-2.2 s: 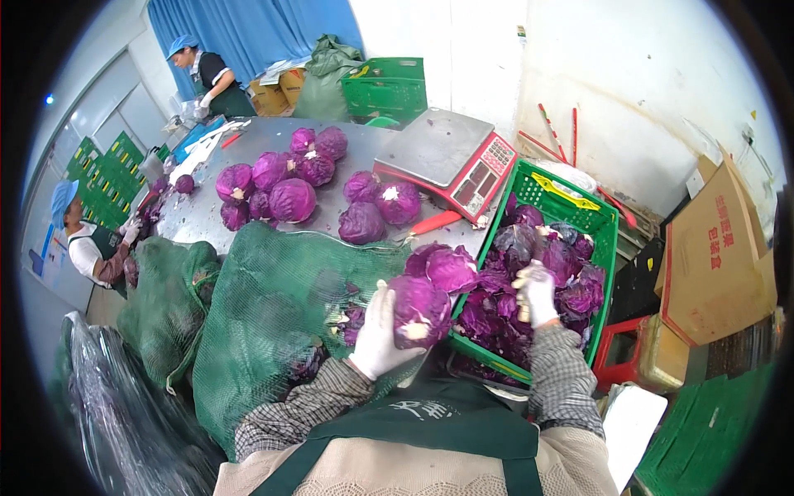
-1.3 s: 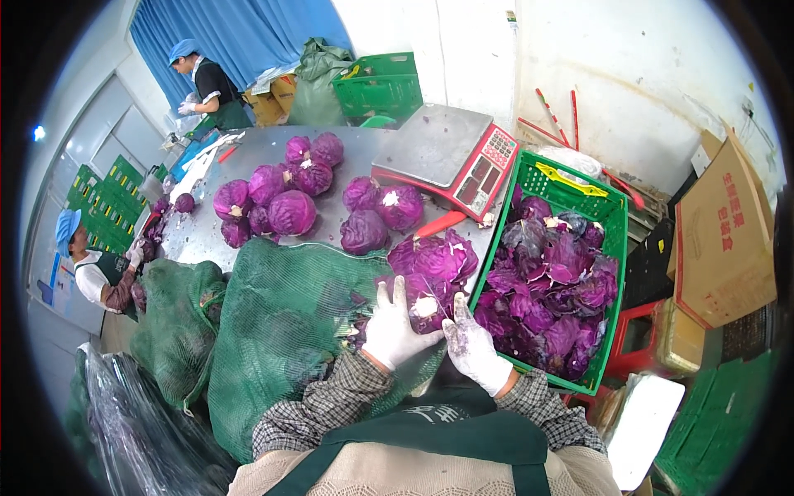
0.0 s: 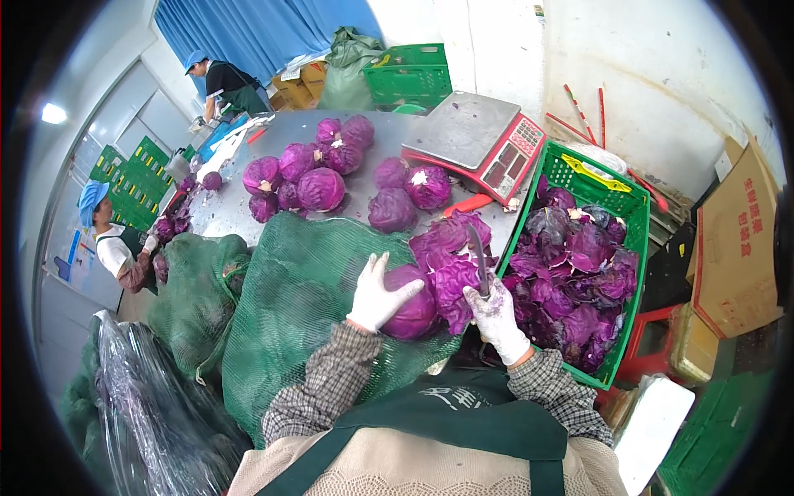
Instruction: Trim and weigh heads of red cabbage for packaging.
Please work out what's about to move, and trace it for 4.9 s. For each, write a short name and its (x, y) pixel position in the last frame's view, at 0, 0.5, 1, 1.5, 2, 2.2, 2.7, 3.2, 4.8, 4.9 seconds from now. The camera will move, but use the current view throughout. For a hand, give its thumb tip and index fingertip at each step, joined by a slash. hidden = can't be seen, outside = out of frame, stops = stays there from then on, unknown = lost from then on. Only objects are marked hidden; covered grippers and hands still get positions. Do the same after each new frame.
red cabbage head: (407, 304) (398, 299) (428, 294) (434, 284) (445, 278) (428, 298) (419, 300) (424, 307) (442, 298) (440, 297)
knife with wooden handle: (481, 273) (464, 271) (468, 280) (451, 292) (484, 284) (495, 281) (458, 284) (468, 295) (476, 273) (474, 270)
large purple cabbage leaf: (455, 288) (506, 285) (552, 281) stops
small purple cabbage leaf: hidden hidden hidden hidden (467, 250) (474, 257) (516, 238) stops
left hand: (417, 290)/(381, 257) (401, 273)/(382, 270) (437, 328)/(398, 264) (446, 317)/(402, 258) (457, 311)/(414, 254) (436, 331)/(398, 272) (426, 337)/(388, 276) (424, 302)/(400, 279) (436, 310)/(424, 267) (435, 309)/(423, 266)
right hand: (468, 287)/(477, 271) (464, 299)/(479, 267) (458, 301)/(466, 275) (449, 314)/(468, 276) (475, 253)/(476, 248) (506, 252)/(497, 257) (452, 293)/(455, 277) (450, 312)/(452, 302) (463, 295)/(469, 262) (463, 294)/(468, 267)

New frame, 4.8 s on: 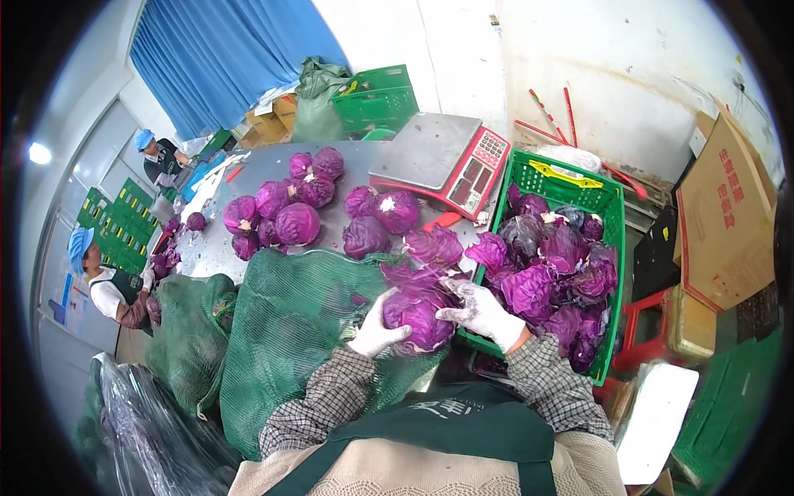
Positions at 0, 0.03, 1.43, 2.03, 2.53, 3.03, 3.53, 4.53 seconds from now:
red cabbage head: (418, 317) (417, 317) (414, 325) (408, 342) (414, 331) (422, 330) (415, 340) (410, 333)
knife with wooden handle: (447, 290) (445, 287) (439, 305) (436, 318) (457, 306) (440, 300) hidden hidden
torn purple cabbage leaf: hidden hidden hidden (382, 280) (344, 252) stops
crinkled purple cabbage leaf: hidden hidden hidden hidden hidden hidden (442, 279) (527, 255)
left hand: (413, 330)/(398, 290) (412, 329)/(398, 290) (414, 323)/(403, 283) (366, 261)/(365, 274) (416, 345)/(392, 301) (420, 347)/(400, 296) (420, 365)/(392, 301) (426, 352)/(391, 296)
right hand: (436, 313)/(439, 280) (437, 312)/(439, 286) (440, 325)/(439, 307) (446, 322)/(442, 315) (442, 322)/(446, 305) (432, 315)/(427, 298) (478, 268)/(477, 270) (448, 309)/(448, 301)

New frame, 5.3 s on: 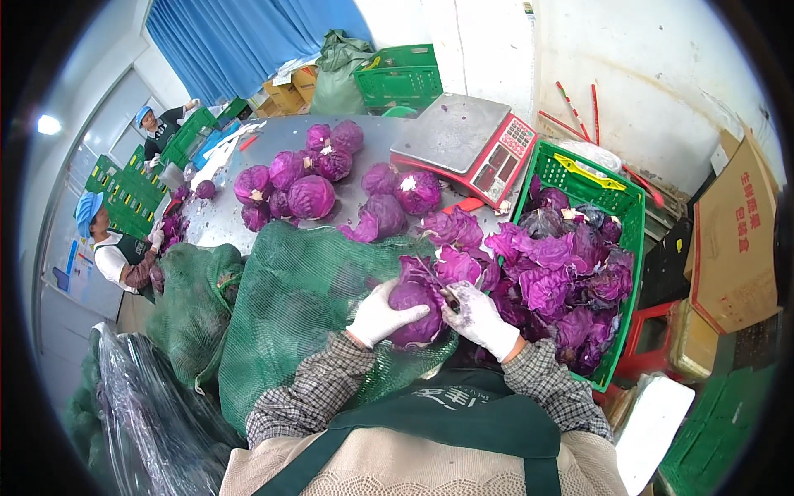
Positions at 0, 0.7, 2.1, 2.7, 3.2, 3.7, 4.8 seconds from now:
red cabbage head: (414, 312) (398, 312) (388, 301) (389, 303) (393, 302) (396, 299) (413, 322)
knife with wooden handle: (444, 293) (494, 286) (542, 280) (432, 321) (438, 315) (442, 293) (482, 283)
round purple cabbage leaf: hidden (450, 283) (479, 275) stops
left hand: (420, 315)/(397, 281) (396, 290)/(392, 284) (382, 292)/(370, 279) (395, 295)/(376, 284) (403, 295)/(381, 285) (394, 299)/(376, 286) (381, 270)/(442, 269)
right hand: (444, 310)/(447, 292) (481, 297)/(483, 295) (531, 265)/(537, 264) (426, 333)/(427, 318) (444, 331)/(440, 320) (452, 297)/(428, 282) (476, 290)/(458, 277)

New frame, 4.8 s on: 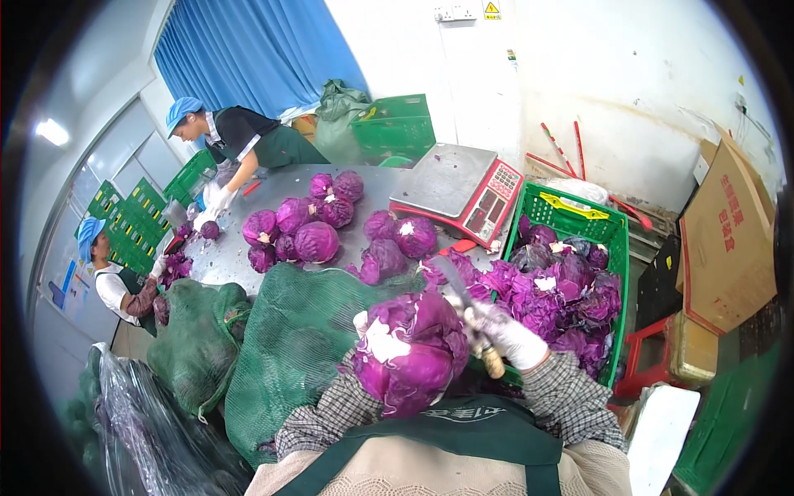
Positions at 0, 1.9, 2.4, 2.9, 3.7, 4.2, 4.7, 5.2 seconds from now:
red cabbage head: (409, 351) (389, 324) (394, 329) (384, 322) (399, 366) (396, 358) (405, 363) (387, 364)
knife with wooden handle: (469, 310) (407, 316) (440, 314) (444, 322) (434, 339) (426, 351) (447, 342) (503, 275)
left hand: (378, 306)/(433, 302) (373, 314)/(400, 296) (394, 322)/(418, 301) (372, 321)/(402, 305) (385, 332)/(416, 325) (395, 344)/(426, 333) (410, 335)/(436, 327) (360, 329)/(403, 322)
right hand: (464, 316)/(448, 308) (407, 359)/(409, 298) (421, 351)/(423, 311) (432, 352)/(440, 290) (503, 279)/(492, 264) (436, 378)/(414, 317) (464, 384)/(429, 330) (492, 300)/(501, 271)

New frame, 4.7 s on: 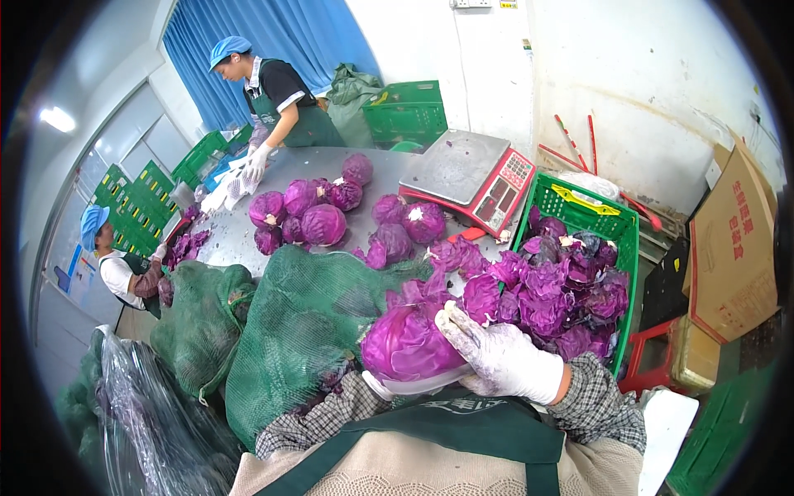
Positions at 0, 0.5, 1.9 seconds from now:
red cabbage head: (412, 347) (394, 347) (296, 249)
knife with wooden handle: (457, 329) (517, 264) (434, 272)
left hand: (419, 319)/(446, 312) (370, 310)/(414, 305) (264, 246)/(272, 245)
right hand: (471, 373)/(440, 315) (505, 289)/(515, 260) (437, 299)/(433, 297)

